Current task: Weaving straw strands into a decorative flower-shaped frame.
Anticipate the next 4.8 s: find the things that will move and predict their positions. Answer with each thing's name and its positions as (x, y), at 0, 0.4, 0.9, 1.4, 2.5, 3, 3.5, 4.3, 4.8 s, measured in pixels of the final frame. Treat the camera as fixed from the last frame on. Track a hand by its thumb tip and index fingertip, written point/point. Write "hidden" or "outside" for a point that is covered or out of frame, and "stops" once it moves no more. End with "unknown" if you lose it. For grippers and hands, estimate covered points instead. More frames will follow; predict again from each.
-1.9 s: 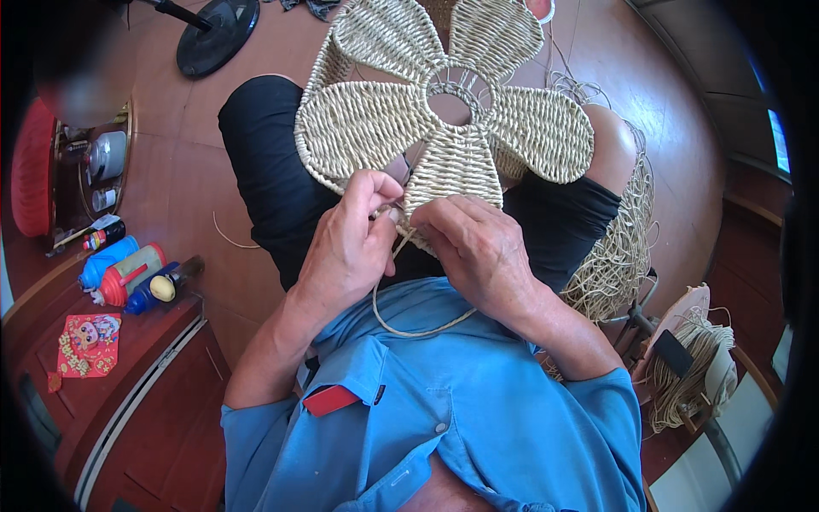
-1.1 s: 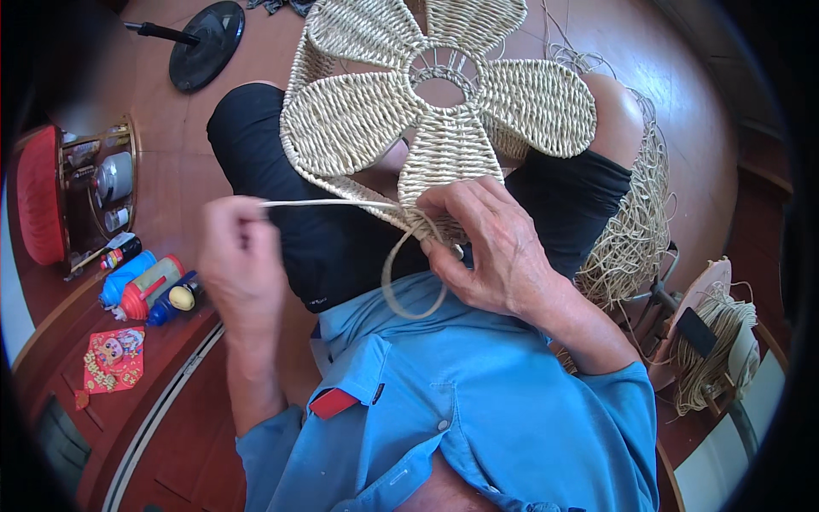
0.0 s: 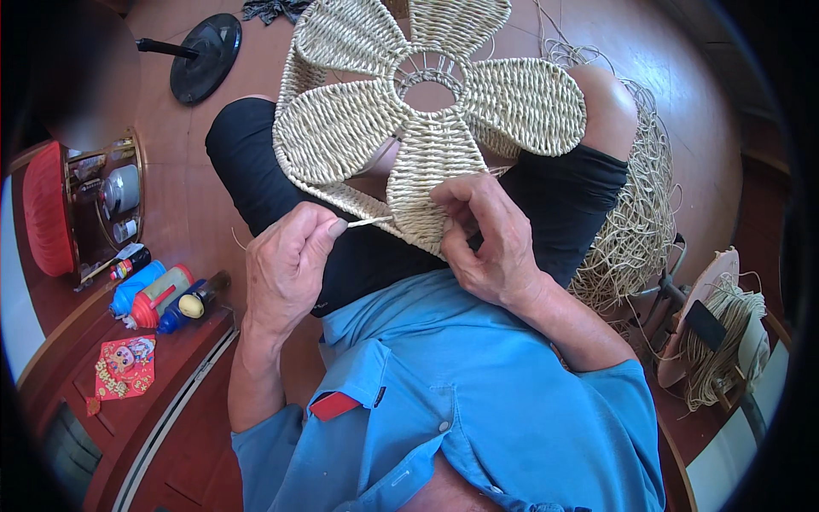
orange-handled scissors: hidden hidden hidden hidden (380, 232) hidden hidden (352, 259) (373, 246)
short straw strand: (358, 223) (308, 161) (325, 142) (334, 118) (336, 99) (320, 151) (321, 134) (339, 98) (334, 101)
left hand: (338, 223)/(329, 229) (412, 202)/(394, 200) (365, 215)/(366, 205) (325, 224)/(325, 205) (367, 236)/(370, 238) (378, 256)/(370, 252) (298, 234)/(298, 242) (329, 288)/(326, 270) (342, 279)/(344, 254)
right hand: (458, 221)/(441, 195) (411, 228)/(412, 200) (434, 204)/(452, 199) (451, 202)/(473, 197) (489, 172)/(506, 176) (475, 194)/(489, 197) (457, 201)/(469, 197) (456, 195)/(468, 193) (455, 196)/(463, 188)

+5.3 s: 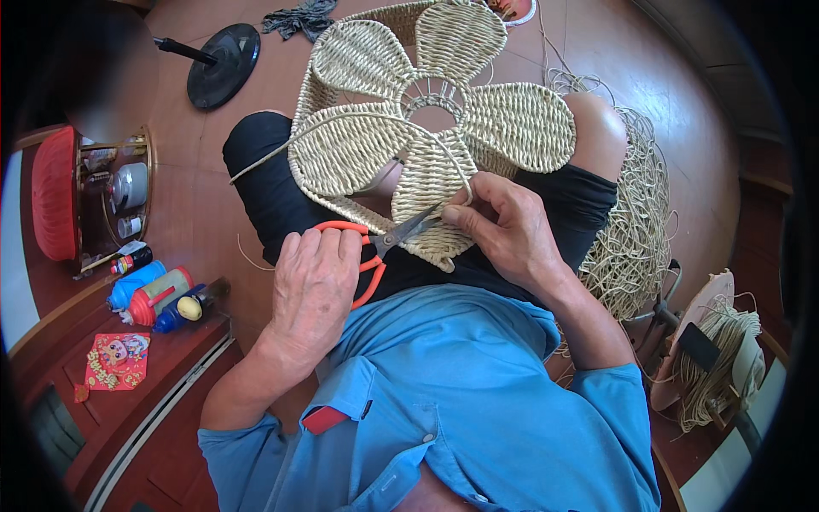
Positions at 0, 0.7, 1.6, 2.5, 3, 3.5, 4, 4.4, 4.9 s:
orange-handled scissors: (379, 243) (321, 226) hidden hidden hidden hidden hidden hidden hidden
short straw strand: (352, 115) (423, 49) (441, 77) (445, 80) stops
left hand: (345, 269)/(350, 244) (314, 250)/(306, 238) (344, 239)/(342, 219) (395, 238)/(400, 227) (396, 255)/(414, 232) (397, 245)/(414, 226) (385, 229)/(381, 212) (397, 229)/(383, 216) (397, 235)/(406, 219)
right hand: (450, 212)/(466, 212) (510, 191)/(507, 195) (445, 231)/(435, 210) (431, 236)/(429, 203) (430, 236)/(424, 210) (433, 241)/(421, 216) (432, 242)/(419, 217) (428, 241)/(420, 213) (425, 244)/(417, 213)

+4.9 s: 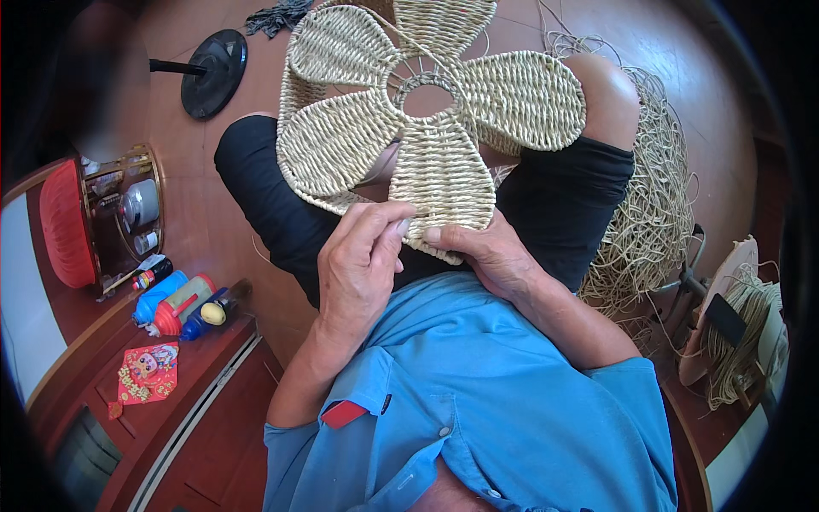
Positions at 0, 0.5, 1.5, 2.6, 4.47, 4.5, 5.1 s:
woven flower-shaped straw frame: (427, 105) (427, 106) (426, 106) (427, 102) (406, 100) (405, 98) (449, 50)
short straw strand: (435, 59) (435, 58) (440, 59) (462, 78) hidden hidden (289, 217)
left hand: (402, 226)/(409, 210) (391, 204)/(386, 190) (400, 202)/(403, 209) (396, 188)/(404, 200) (273, 219)/(268, 210) (282, 219)/(280, 208) (368, 242)/(373, 234)
right hand: (432, 233)/(422, 201) (439, 200)/(425, 185) (459, 194)/(440, 194) (483, 173)/(463, 183) (410, 145)/(405, 80) (410, 142)/(402, 74) (488, 8)/outside

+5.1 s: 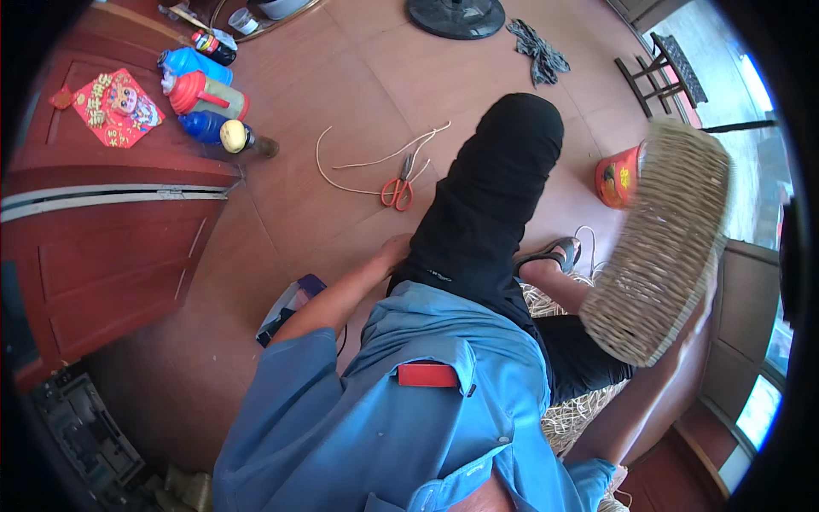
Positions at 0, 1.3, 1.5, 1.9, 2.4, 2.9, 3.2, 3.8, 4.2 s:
woven flower-shaped straw frame: (659, 243) (643, 268) (626, 248) (620, 215) (604, 210) (587, 238) (600, 240) (597, 240) (569, 202)
left hand: (423, 240)/(425, 237) (665, 202)/(680, 164) (674, 174)/(680, 142) (653, 124)/(661, 116) (619, 108)/(603, 97) (577, 149)/(573, 123) (612, 140)/(614, 124) (625, 133)/(608, 125) (606, 80)/(597, 83)
right hand: (696, 262)/(699, 224) (685, 317)/(681, 283) (687, 298)/(680, 264) (694, 262)/(677, 236) (679, 282)/(662, 261) (660, 291)/(659, 285) (663, 285)/(660, 288) (664, 276)/(664, 277) (687, 332)/(683, 329)

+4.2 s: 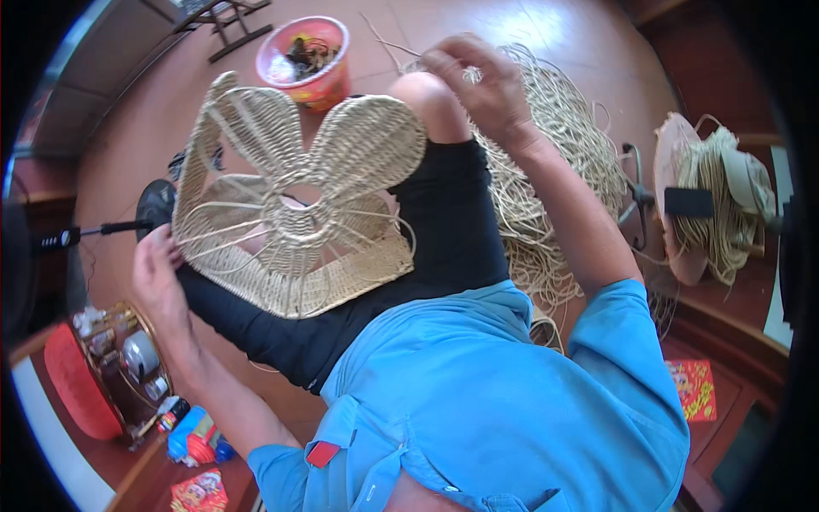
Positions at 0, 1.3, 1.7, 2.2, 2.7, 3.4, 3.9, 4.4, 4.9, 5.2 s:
long straw strand: hidden (510, 152) (464, 217) (399, 174) (372, 239) (311, 247) (288, 251) (287, 304) (288, 310) (222, 212)
left hand: (153, 237)/(163, 228) (467, 246)/(464, 189) (414, 264)/(411, 278) (134, 324)/(141, 320) (111, 402)/(117, 403) (251, 297)/(268, 301) (150, 379)/(160, 385) (158, 320)/(154, 302) (247, 240)/(257, 221) (221, 228)/(214, 214)
right hand: (433, 71)/(436, 70) (514, 162)/(488, 190) (545, 129)/(526, 147) (605, 89)/(600, 89) (622, 89)/(612, 82) (365, 176)/(346, 204) (441, 117)/(415, 130) (329, 227)/(320, 251) (304, 322)/(313, 336) (314, 223)/(303, 213)

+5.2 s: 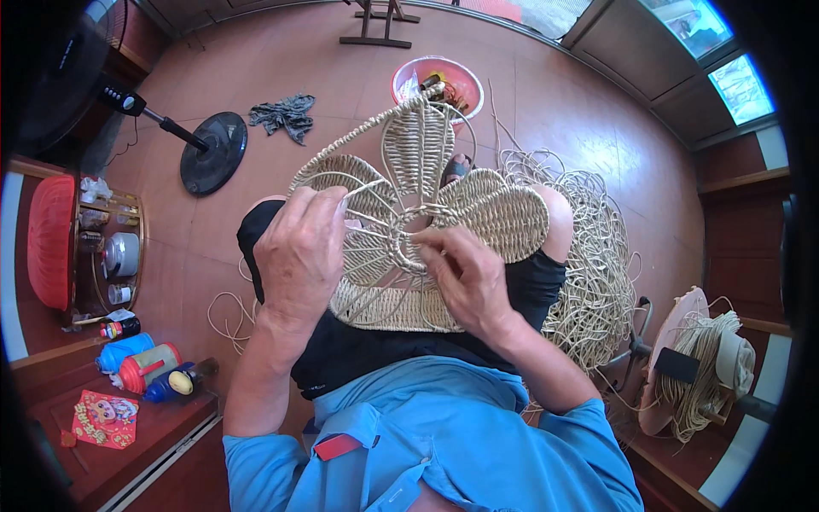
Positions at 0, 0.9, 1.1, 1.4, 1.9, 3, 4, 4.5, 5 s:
long straw strand: (352, 195) (293, 284) (296, 308) (297, 315) (300, 314) (296, 297) (296, 297) (248, 320) (251, 321)
left hand: (342, 209)/(342, 192) (384, 196)/(389, 177) (419, 206)/(425, 189) (422, 188)/(426, 169) (425, 187)/(429, 171) (438, 200)/(444, 184) (440, 201)/(440, 196) (431, 161)/(422, 159) (430, 162)/(419, 169)
right hand: (423, 256)/(418, 242) (423, 207)/(431, 206) (450, 203)/(456, 199) (445, 162)/(455, 159) (453, 177)/(455, 163) (483, 177)/(486, 161) (460, 202)/(456, 183) (448, 199)/(449, 193) (449, 194)/(453, 192)

